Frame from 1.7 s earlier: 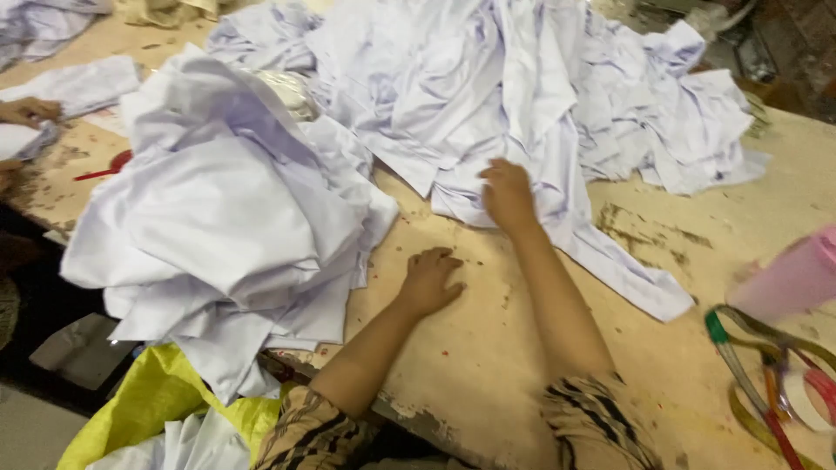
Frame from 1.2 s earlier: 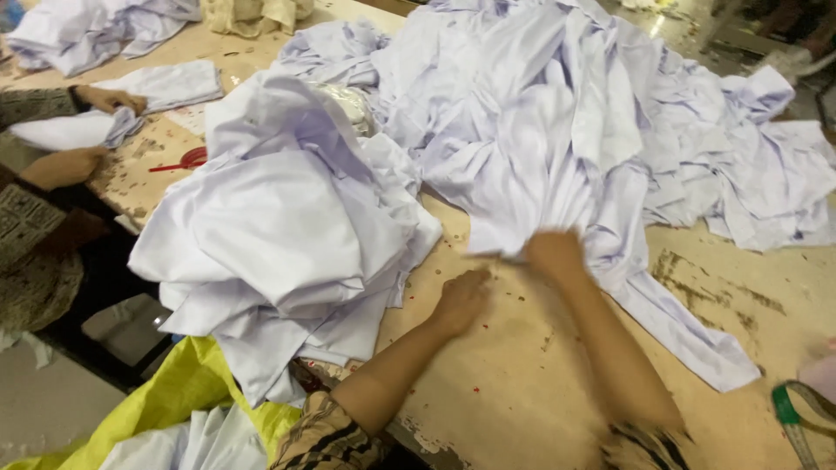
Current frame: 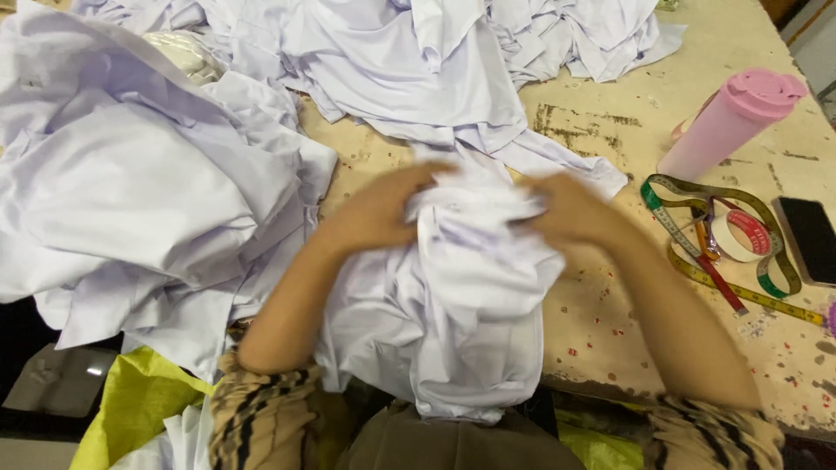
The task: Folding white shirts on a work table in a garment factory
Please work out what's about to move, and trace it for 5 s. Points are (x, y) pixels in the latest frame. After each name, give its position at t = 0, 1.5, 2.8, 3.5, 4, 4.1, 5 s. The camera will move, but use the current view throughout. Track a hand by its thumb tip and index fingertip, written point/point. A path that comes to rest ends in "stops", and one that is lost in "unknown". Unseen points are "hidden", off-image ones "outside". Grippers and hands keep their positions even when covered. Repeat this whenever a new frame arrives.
white shirt: (444, 294) (507, 309) (491, 304) (486, 315) (492, 310) (492, 296) (494, 296)
left hand: (436, 232)/(453, 177) (397, 233)/(398, 179) (340, 197)/(339, 188) (381, 195)/(368, 180) (374, 197)/(371, 178) (368, 186)/(360, 167) (355, 194)/(360, 179)
right hand: (518, 236)/(514, 196) (639, 249)/(650, 214) (635, 237)/(662, 225) (582, 278)/(600, 262) (625, 213)/(631, 207) (641, 210)/(639, 200) (644, 228)/(647, 214)

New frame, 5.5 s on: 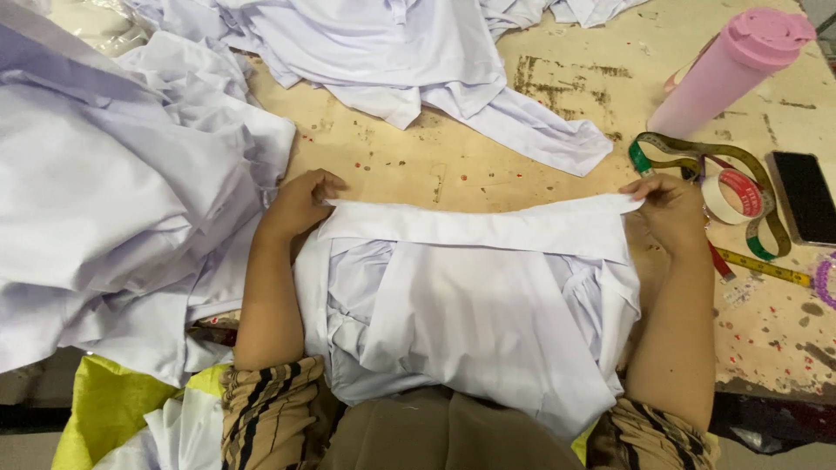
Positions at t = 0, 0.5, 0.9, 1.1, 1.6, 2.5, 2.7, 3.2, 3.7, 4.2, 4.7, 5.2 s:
white shirt: (470, 307) (477, 292) (478, 222) (482, 245) (469, 257) (461, 273) (334, 230) (430, 235) (437, 266) (418, 281) (416, 260) (410, 262)
left hand: (325, 212)/(344, 189) (334, 179)/(346, 169) (269, 71)/(287, 50) (276, 130)/(295, 149) (317, 185)/(320, 171) (335, 102)/(340, 111) (140, 29)/(148, 8) (361, 126)/(371, 124) (399, 174)/(397, 167) (400, 195)/(393, 197) (467, 320)/(467, 322) (467, 323)/(465, 326)
right hand: (632, 200)/(637, 199) (654, 170)/(639, 152) (742, 47)/(758, 36) (689, 124)/(714, 119) (664, 190)/(654, 169) (438, 208)/(451, 160) (413, 290)/(402, 261) (550, 148)/(559, 136) (548, 171)/(543, 158) (458, 198)/(457, 130) (507, 222)/(515, 224) (492, 209)/(474, 206)

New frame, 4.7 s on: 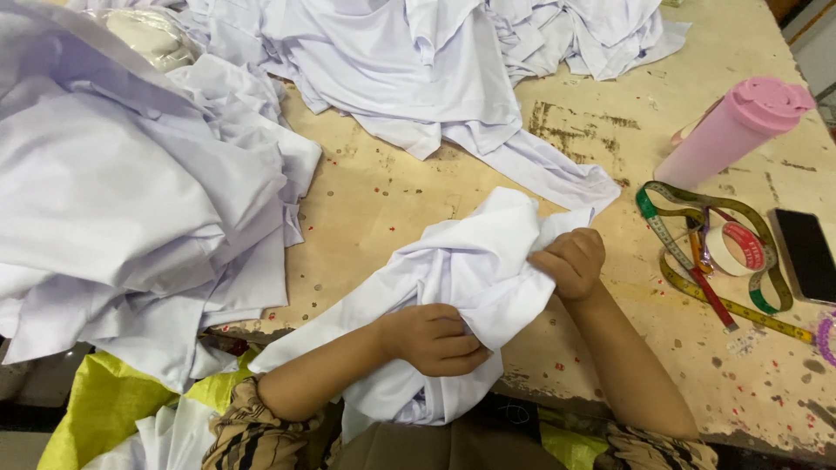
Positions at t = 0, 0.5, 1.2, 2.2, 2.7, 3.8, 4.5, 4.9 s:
white shirt: (438, 287) (433, 288) (515, 274) (484, 220) (475, 247) (474, 242) (473, 255) (476, 258)
left hand: (486, 350)/(486, 351) (485, 352)/(483, 355) (459, 317)/(466, 295) (367, 180)/(362, 155) (449, 377)/(444, 315) (372, 182)/(387, 187) (365, 197)/(374, 192) (410, 235)/(401, 235)
right hand: (527, 258)/(534, 260) (514, 244)/(497, 240) (675, 134)/(668, 134) (633, 200)/(633, 211) (638, 204)/(637, 213) (633, 203)/(634, 212) stops

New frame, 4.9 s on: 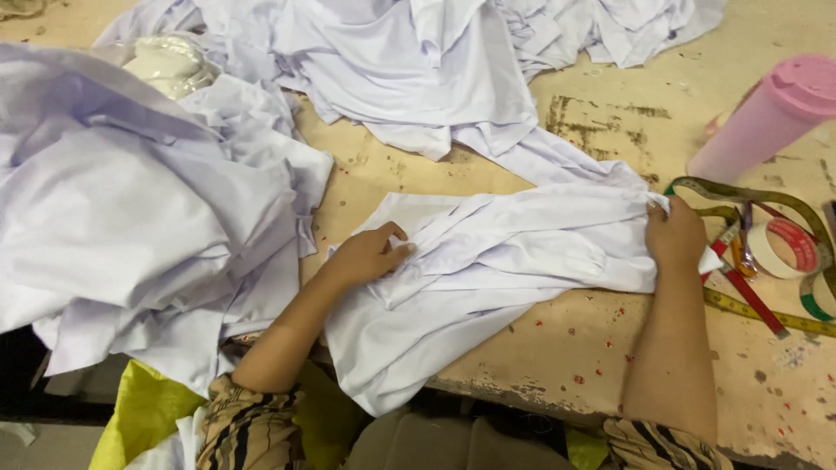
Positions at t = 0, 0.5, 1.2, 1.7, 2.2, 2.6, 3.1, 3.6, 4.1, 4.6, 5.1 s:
white shirt: (483, 268) (476, 266) (478, 265) (500, 253) (510, 228) (503, 215) (501, 212) (509, 229) (509, 226) (518, 267) (521, 260)
left hand: (411, 248)/(403, 246) (396, 243)/(389, 231) (394, 210)/(385, 201) (332, 197)/(336, 182) (298, 153)/(301, 154) (328, 133)/(327, 103) (300, 115)/(291, 104) (332, 161)/(331, 176) (331, 151)/(322, 138) (442, 247)/(447, 198) (410, 217)/(424, 215)
right hand: (654, 203)/(657, 214) (652, 203)/(656, 210) (657, 195)/(656, 214) (765, 172)/(773, 165) (797, 167)/(794, 163) (761, 170)/(761, 162) (794, 159)/(805, 145) (823, 177)/(817, 184) (752, 184)/(779, 152) (474, 228)/(462, 203) (542, 178)/(531, 159)

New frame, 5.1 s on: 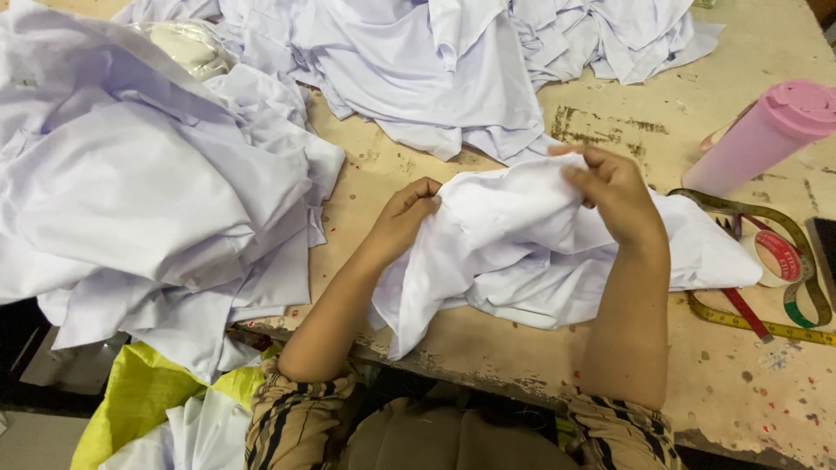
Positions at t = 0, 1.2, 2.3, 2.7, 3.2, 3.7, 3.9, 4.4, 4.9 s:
white shirt: (542, 248) (614, 258) (504, 248) (472, 244) (441, 198) (500, 238) (495, 237) (501, 160) (479, 211)
left hand: (435, 203)/(449, 202) (425, 379)/(435, 358) (499, 260)/(498, 197) (471, 208)/(463, 197) (322, 128)/(321, 127) (381, 178)/(357, 176) (403, 247)/(364, 251) (302, 50)/(286, 31) (402, 234)/(397, 231)
right hand: (567, 170)/(556, 153) (665, 193)/(639, 179) (654, 211)/(651, 192) (619, 185)/(609, 149) (707, 202)/(717, 169) (657, 198)/(692, 164) (604, 249)/(614, 205) (721, 118)/(750, 48) (572, 255)/(582, 243)

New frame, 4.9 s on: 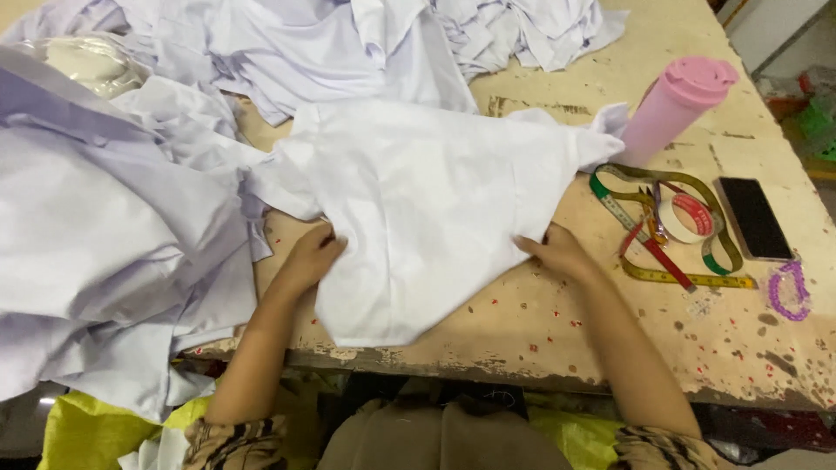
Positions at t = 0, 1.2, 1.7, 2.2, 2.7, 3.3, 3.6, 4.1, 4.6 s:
white shirt: (425, 209) (473, 254) (478, 229) (484, 235) (474, 223) (487, 219) (474, 226) (490, 242) (488, 252)
left hand: (350, 241)/(346, 238) (307, 270)/(278, 247) (346, 229)/(348, 198) (392, 275)/(352, 254) (364, 344)/(366, 307) (384, 226)/(369, 211) (368, 244)/(304, 192) (403, 292)/(402, 286) (423, 222)/(422, 227)
right hand: (517, 240)/(526, 228) (506, 211)/(505, 200) (359, 287)/(383, 182) (602, 239)/(598, 215) (607, 243)/(580, 234) (523, 272)/(518, 261) (578, 225)/(565, 218) (460, 298)/(469, 260) (424, 321)/(415, 310)

